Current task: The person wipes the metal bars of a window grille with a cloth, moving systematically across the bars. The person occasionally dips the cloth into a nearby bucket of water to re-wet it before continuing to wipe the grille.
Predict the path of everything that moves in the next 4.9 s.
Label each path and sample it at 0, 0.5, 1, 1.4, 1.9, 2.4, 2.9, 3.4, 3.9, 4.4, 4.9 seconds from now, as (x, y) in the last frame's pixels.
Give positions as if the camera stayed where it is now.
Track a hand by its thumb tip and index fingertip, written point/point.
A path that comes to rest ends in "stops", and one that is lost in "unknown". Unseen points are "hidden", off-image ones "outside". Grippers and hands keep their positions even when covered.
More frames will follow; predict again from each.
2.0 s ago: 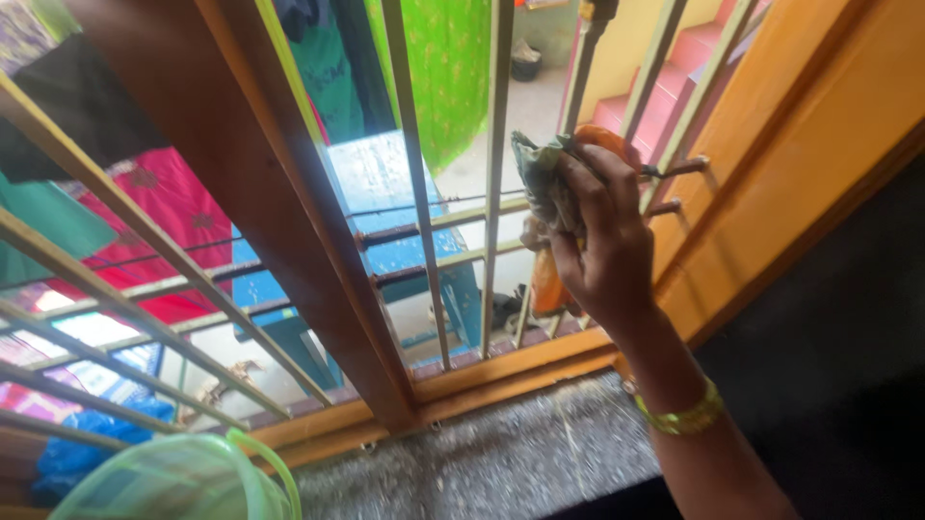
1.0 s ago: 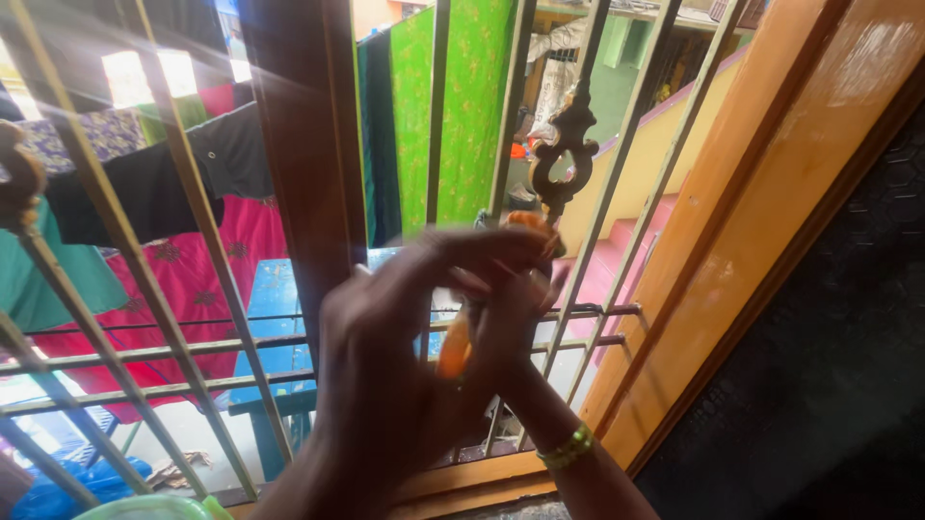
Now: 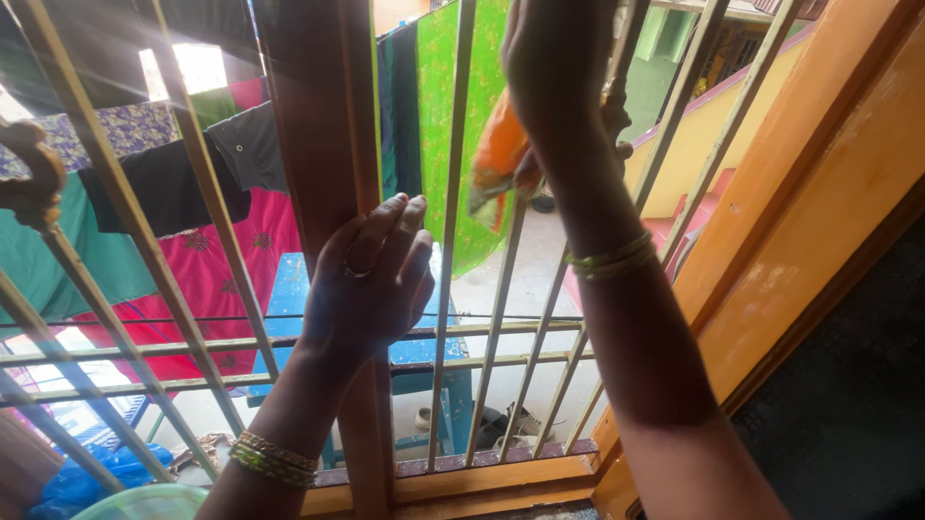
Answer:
orange and green patterned cloth: (503, 137) (507, 150) (444, 165) (425, 205) (441, 197) (434, 328) (473, 376) (482, 314) (482, 335) (483, 341) (484, 380)
left hand: (422, 260)/(418, 241) (403, 250)/(410, 222) (362, 209)/(243, 167) (367, 221)/(281, 163) (367, 246)/(281, 174) (358, 254)/(278, 179) (360, 260)/(276, 188) (358, 267)/(271, 200) (360, 270)/(277, 204) (366, 271)/(280, 210) (364, 274)/(276, 218)
right hand: (550, 8)/outside (534, 163)/(491, 81) (455, 12)/outside (439, 70)/(459, 16) (424, 207)/(429, 167) (420, 323)/(422, 292) (470, 378)/(468, 342) (481, 311)/(486, 280) (485, 312)/(488, 277) (478, 340)/(479, 309) (474, 386)/(494, 348)

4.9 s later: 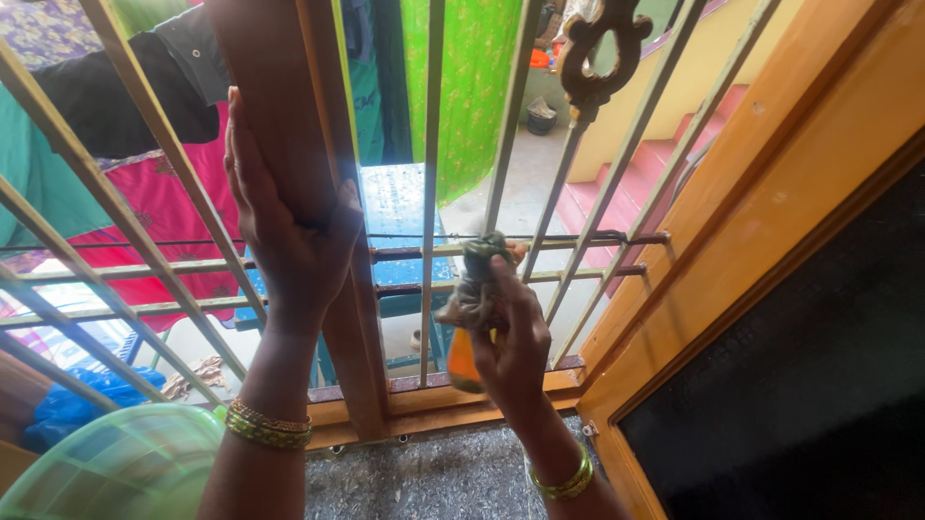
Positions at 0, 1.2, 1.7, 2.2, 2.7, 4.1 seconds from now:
orange and green patterned cloth: (474, 300) (434, 284) (432, 255) (451, 291) (513, 287) (447, 408)
left hand: (343, 187)/(234, 117) (339, 198)/(233, 139) (336, 203)/(231, 146) (334, 200)/(234, 144) (340, 202)/(241, 159) (428, 410)/(422, 370)
right hand: (464, 306)/(484, 268) (429, 260)/(443, 216) (444, 271)/(438, 243) (456, 304)/(460, 263) (482, 297)/(506, 275) (447, 407)/(433, 342)

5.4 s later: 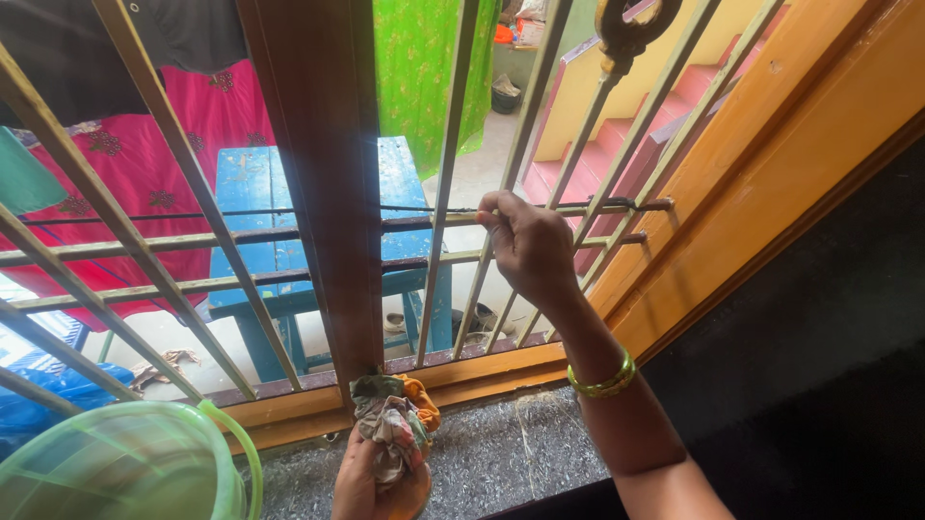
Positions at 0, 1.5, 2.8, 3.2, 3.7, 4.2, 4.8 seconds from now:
orange and green patterned cloth: (395, 426) (401, 431) (487, 349) (435, 310) (410, 377) (411, 366) (416, 315)
left hand: (376, 427)/(388, 410) (387, 441)/(399, 422) (464, 456)/(465, 430) (427, 420)/(421, 400) (416, 438)/(424, 422) (406, 428)/(390, 378) (456, 364)/(421, 310)
right hand: (481, 212)/(483, 211) (466, 214)/(453, 174) (524, 324)/(531, 304) (446, 274)/(466, 247) (411, 330)/(405, 308) (420, 345)/(431, 317) (420, 341)/(422, 306)

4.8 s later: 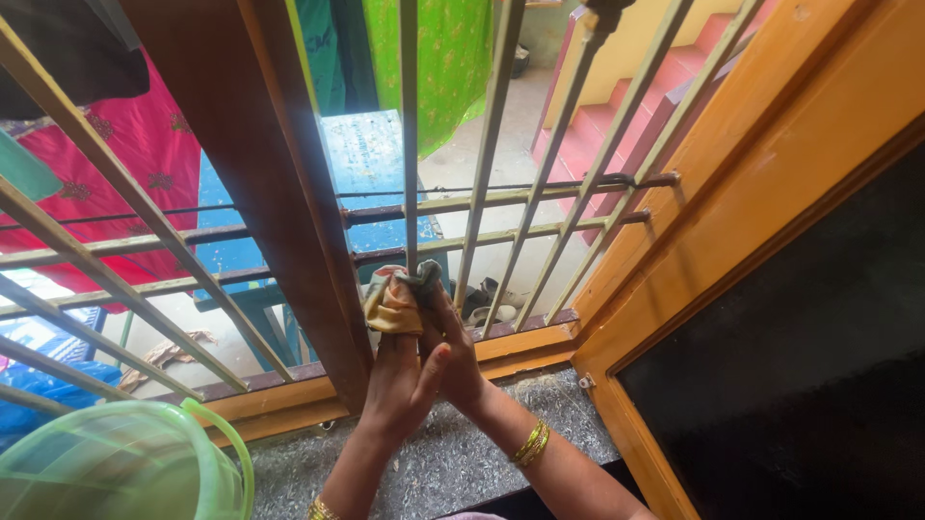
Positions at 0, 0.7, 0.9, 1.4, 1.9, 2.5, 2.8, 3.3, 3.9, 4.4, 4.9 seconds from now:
orange and green patterned cloth: (400, 299) (398, 342) (399, 347) (456, 280) (453, 290) (444, 335) (460, 350) (503, 245) (501, 271) (491, 324) (496, 331)
left hand: (443, 350)/(408, 293) (416, 362)/(406, 342) (420, 370)/(406, 364) (476, 336)/(457, 285) (451, 311)/(450, 291) (447, 350)/(441, 346) (456, 354)/(450, 358) (523, 280)/(503, 248) (505, 303)/(492, 293) (495, 345)/(483, 335) (507, 341)/(490, 342)
right hand: (405, 326)/(406, 290) (417, 367)/(408, 350) (424, 378)/(408, 357) (483, 313)/(490, 286) (465, 309)/(464, 288) (463, 349)/(464, 336) (472, 361)/(472, 342) (525, 266)/(534, 235) (510, 289)/(515, 270) (501, 339)/(507, 330) (510, 340)/(509, 323)

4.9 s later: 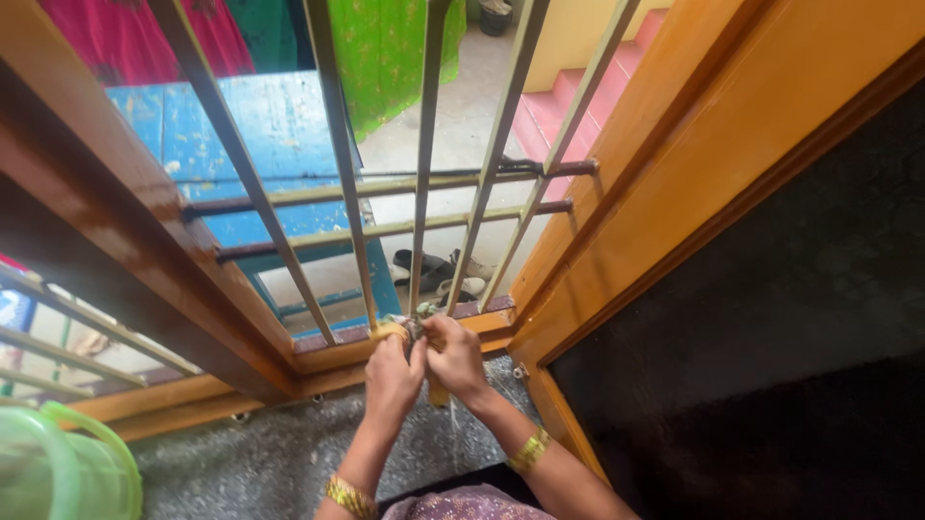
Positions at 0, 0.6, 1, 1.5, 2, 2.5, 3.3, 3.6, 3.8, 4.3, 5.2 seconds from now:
orange and green patterned cloth: (412, 329) (462, 240) (459, 256) (446, 300) (466, 294) (505, 249) (482, 303) (474, 318) (458, 304) (411, 232) (409, 308)
left hand: (423, 340)/(408, 340) (492, 297)/(464, 247) (484, 296)/(454, 265) (467, 318)/(446, 310) (486, 331)/(467, 319) (541, 299)/(513, 243) (500, 325)/(486, 320) (489, 343)/(477, 333) (468, 333)/(449, 304) (418, 262)/(407, 235) (395, 328)/(392, 306)
right hand: (425, 340)/(425, 322) (477, 248)/(497, 219) (472, 275)/(489, 254) (467, 312)/(467, 293) (486, 315)/(501, 293) (513, 267)/(538, 244) (485, 320)/(494, 310) (483, 332)/(485, 324) (471, 326)/(491, 303) (429, 250)/(444, 212) (436, 320)/(431, 280)

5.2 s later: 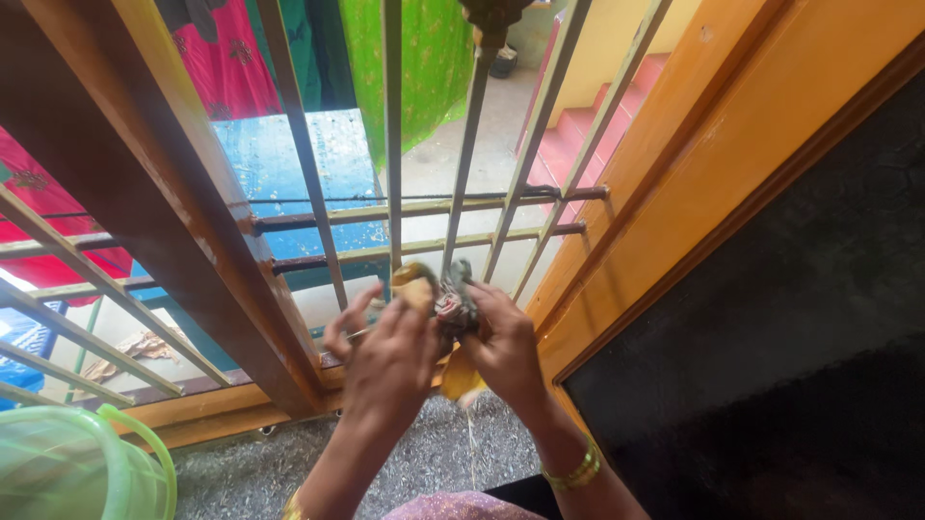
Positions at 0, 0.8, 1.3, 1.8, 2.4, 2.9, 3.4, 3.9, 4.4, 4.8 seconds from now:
orange and green patterned cloth: (441, 308) (389, 248) (387, 233) (340, 283) (326, 254) (339, 287) (317, 217) (315, 209) (328, 261) (392, 197)
left hand: (429, 326)/(425, 307) (400, 297)/(385, 253) (385, 262)/(382, 239) (346, 313)/(322, 289) (332, 289)/(324, 262) (347, 320)/(337, 301) (342, 267)/(307, 234) (327, 241)/(308, 202) (338, 300)/(329, 278) (395, 248)/(367, 226)
right hand: (466, 319)/(461, 282) (414, 277)/(415, 242) (415, 256)/(411, 226) (378, 301)/(378, 265) (352, 270)/(348, 232) (369, 299)/(356, 270) (360, 240)/(359, 189) (346, 229)/(328, 182) (362, 278)/(342, 241) (426, 214)/(446, 165)

